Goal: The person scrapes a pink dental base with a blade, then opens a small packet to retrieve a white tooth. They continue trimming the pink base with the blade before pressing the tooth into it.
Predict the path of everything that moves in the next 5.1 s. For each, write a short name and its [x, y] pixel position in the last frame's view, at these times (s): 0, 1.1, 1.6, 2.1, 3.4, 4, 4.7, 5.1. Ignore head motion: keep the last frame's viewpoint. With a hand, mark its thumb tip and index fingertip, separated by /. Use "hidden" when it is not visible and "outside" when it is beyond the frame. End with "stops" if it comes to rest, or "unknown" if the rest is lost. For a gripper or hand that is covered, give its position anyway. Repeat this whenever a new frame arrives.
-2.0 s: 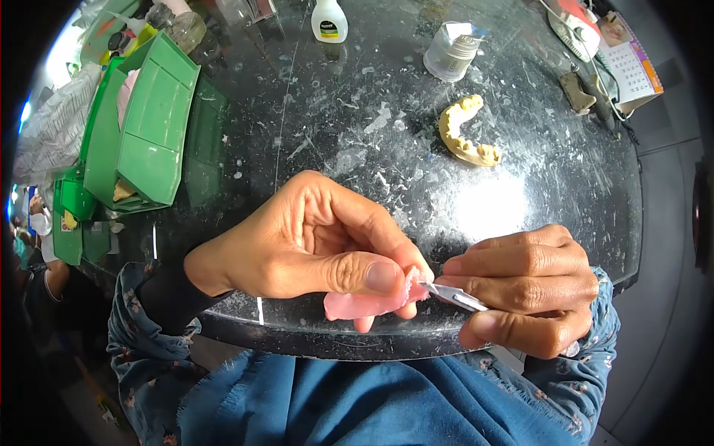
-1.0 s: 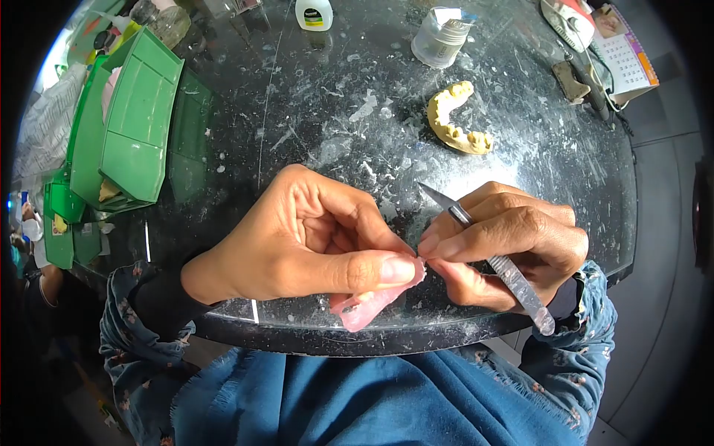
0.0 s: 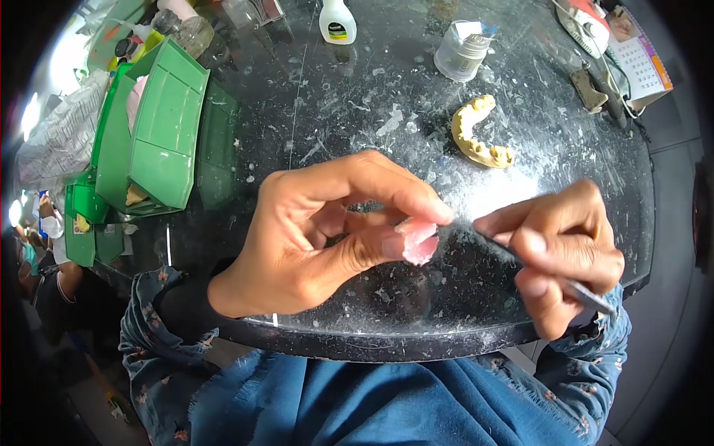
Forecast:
pink denture base: [417, 240] [431, 245] [431, 241] [430, 243] [412, 270] [418, 268] [424, 251] [428, 256]
metal scalpel: [535, 265] [531, 270] [528, 256] [529, 256] [449, 303] [451, 307] [463, 261] [452, 307]
left hand: [421, 253]/[423, 208] [426, 257]/[404, 189] [423, 240]/[402, 184] [424, 235]/[408, 191] [423, 292]/[400, 250] [415, 283]/[397, 253] [403, 276]/[393, 270] [404, 282]/[390, 279]
right hand: [519, 299]/[506, 248] [494, 288]/[541, 275] [495, 269]/[533, 256] [489, 261]/[523, 254] [452, 315]/[487, 330] [454, 327]/[484, 339] [462, 297]/[497, 318] [455, 333]/[488, 343]

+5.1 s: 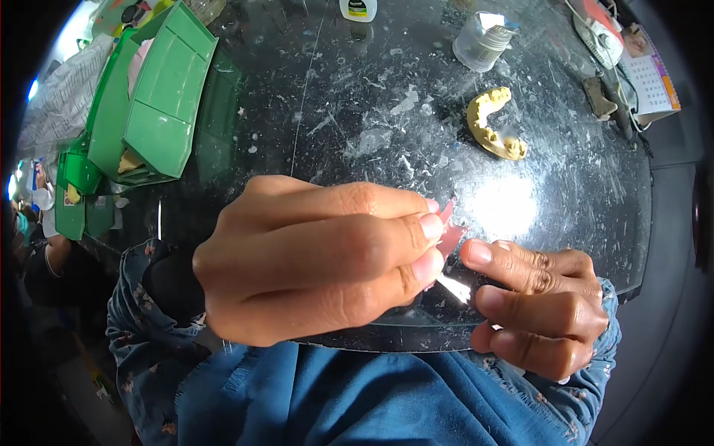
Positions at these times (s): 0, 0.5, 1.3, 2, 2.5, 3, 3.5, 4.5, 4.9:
pink denture base: [448, 237] [450, 241] [433, 245] [441, 229] [431, 232] [428, 227] [451, 243] [465, 212] [461, 224]
metal scalpel: [466, 295] [495, 280] [490, 293] [507, 263] [474, 274] [562, 280] [577, 215] [579, 228] [573, 220]
left hand: [418, 265]/[411, 259] [419, 270]/[412, 271] [412, 265]/[396, 269] [419, 241]/[413, 262] [413, 257]/[416, 275] [393, 244]/[403, 275] [421, 275]/[422, 271] [447, 245]/[454, 202] [440, 256]/[459, 205]
right hand: [466, 323]/[504, 334] [489, 315]/[523, 328] [478, 302]/[505, 287] [504, 277]/[540, 297] [473, 296]/[516, 312] [510, 255]/[559, 247] [483, 261]/[542, 261] [494, 240]/[553, 259] [494, 252]/[550, 254]

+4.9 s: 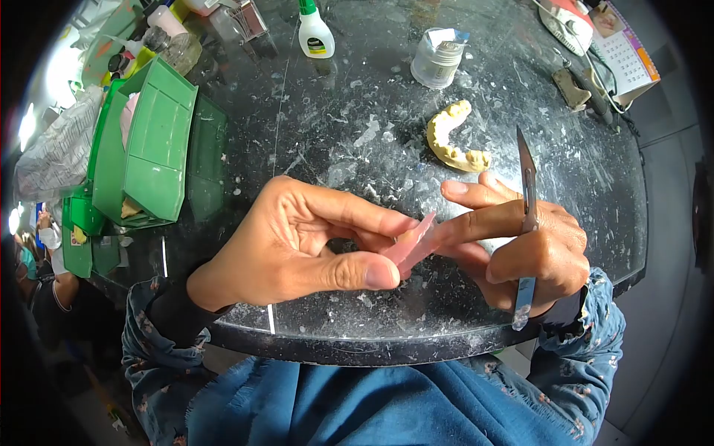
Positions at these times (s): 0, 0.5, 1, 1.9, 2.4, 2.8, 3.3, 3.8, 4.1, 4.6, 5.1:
pink denture base: [411, 245] [393, 201] [380, 190] [375, 187] [374, 192] [371, 205] [370, 203] [375, 201] [382, 206] [381, 192] [384, 201]
metal scalpel: [529, 226] [540, 225] [461, 253] [439, 212] [453, 219] [512, 214] [508, 205] [524, 218] [478, 268] [499, 241] [493, 245]
left hand: [388, 277]/[411, 227] [373, 246]/[389, 192] [370, 215]/[364, 189] [366, 223]/[362, 182] [352, 222]/[360, 175] [340, 238]/[357, 192] [319, 198]/[370, 190] [365, 228]/[363, 180] [362, 246]/[351, 214] [354, 231]/[356, 226] [366, 238]/[369, 239]
right hand: [452, 266]/[503, 264] [533, 244]/[530, 183] [446, 250]/[432, 229] [462, 223]/[440, 203] [461, 251]/[444, 224] [489, 183]/[485, 155] [470, 227]/[470, 174] [483, 252]/[484, 198] [453, 272]/[446, 260] [465, 242]/[479, 222] [466, 242]/[517, 249]

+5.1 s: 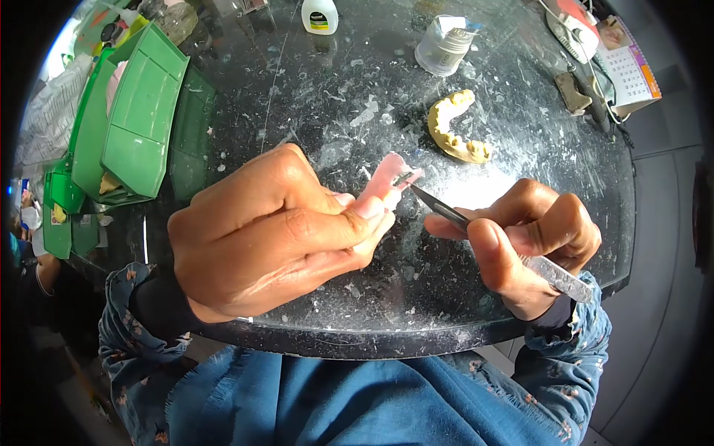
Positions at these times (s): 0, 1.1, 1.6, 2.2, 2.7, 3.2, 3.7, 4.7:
pink denture base: [386, 184] [386, 182] [427, 202] [410, 217] [398, 250] [397, 244] [391, 199] [395, 201]
metal scalpel: [498, 239] [516, 213] [500, 195] [498, 215] [503, 212] [492, 200] [491, 258] [478, 266]
left hand: [362, 224]/[369, 224] [366, 219]/[369, 217] [393, 263]/[392, 242] [400, 253]/[401, 225] [401, 246]/[375, 215] [398, 259]/[408, 172] [376, 232]/[323, 216] [366, 226]/[331, 224]
right hand: [470, 233]/[522, 244] [542, 199]/[535, 195] [451, 228]/[462, 180] [436, 235]/[466, 215] [448, 236]/[488, 217] [454, 225]/[473, 188] [464, 284]/[494, 240] [443, 258]/[491, 256]

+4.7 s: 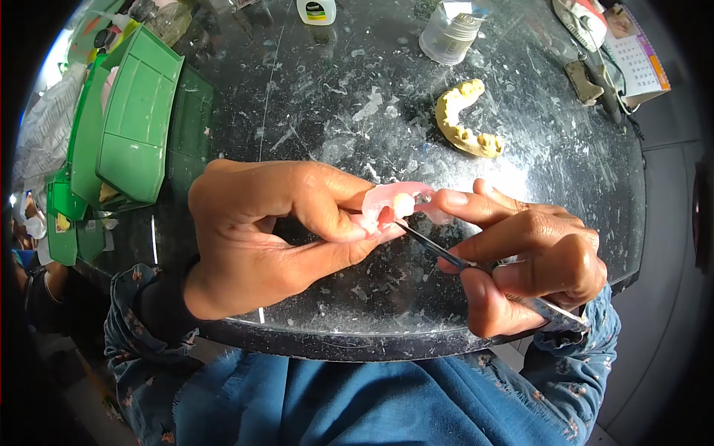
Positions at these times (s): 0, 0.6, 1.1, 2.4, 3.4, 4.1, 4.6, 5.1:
pink denture base: [402, 203] [394, 197] [409, 232] [369, 190] [427, 241] [379, 195] [369, 192] [366, 206]
metal scalpel: [491, 275] [499, 258] [504, 236] [539, 208] [507, 214] [502, 278] [477, 272] [529, 229]
left hand: [371, 229]/[332, 231] [366, 220]/[337, 231] [385, 251]/[371, 242] [369, 216]/[301, 209] [398, 274]/[413, 212] [365, 220]/[349, 201] [354, 219]/[351, 219] [354, 223]/[359, 200]
right hand: [453, 265]/[505, 266] [499, 265]/[528, 253] [442, 261]/[476, 265] [501, 231]/[512, 179] [447, 265]/[472, 230] [462, 293]/[483, 262] [436, 283]/[452, 254] [498, 203]/[508, 185]

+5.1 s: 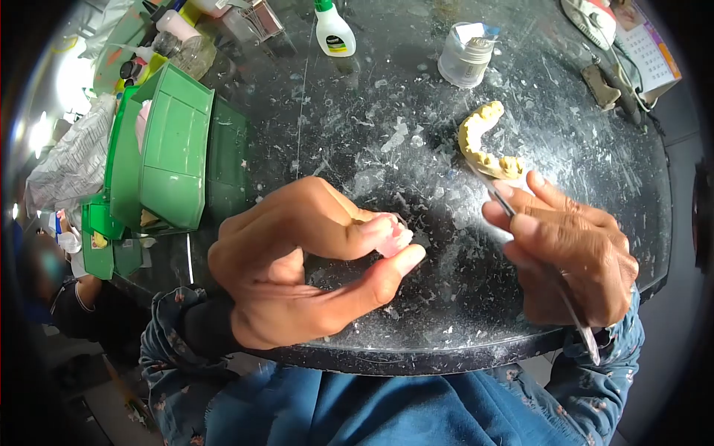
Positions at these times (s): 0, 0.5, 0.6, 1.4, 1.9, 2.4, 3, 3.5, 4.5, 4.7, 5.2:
pink denture base: [393, 237] [439, 257] [443, 259] [440, 268] [436, 261] [433, 267] [429, 265] [422, 251] [418, 262] [382, 257] [416, 269]
metal scalpel: [540, 254] [527, 237] [526, 240] [535, 262] [538, 259] [564, 253] [558, 252] [544, 255] [522, 259] [526, 255] [510, 271]
left hand: [384, 251]/[385, 235] [416, 271]/[433, 257] [416, 271]/[432, 261] [422, 289]/[418, 274] [426, 296]/[405, 272] [418, 295]/[395, 208] [408, 312]/[399, 194] [422, 320]/[419, 176] [415, 321]/[397, 224] [418, 300]/[343, 236] [427, 331]/[401, 269]
right hand: [513, 230]/[518, 216] [461, 267]/[500, 245] [461, 269]/[503, 250] [479, 285]/[524, 278] [482, 280]/[527, 279] [506, 274]/[556, 277] [495, 279]/[548, 278] [489, 278]/[531, 279] [466, 281]/[513, 285] [460, 281]/[512, 279] [455, 289]/[504, 296]

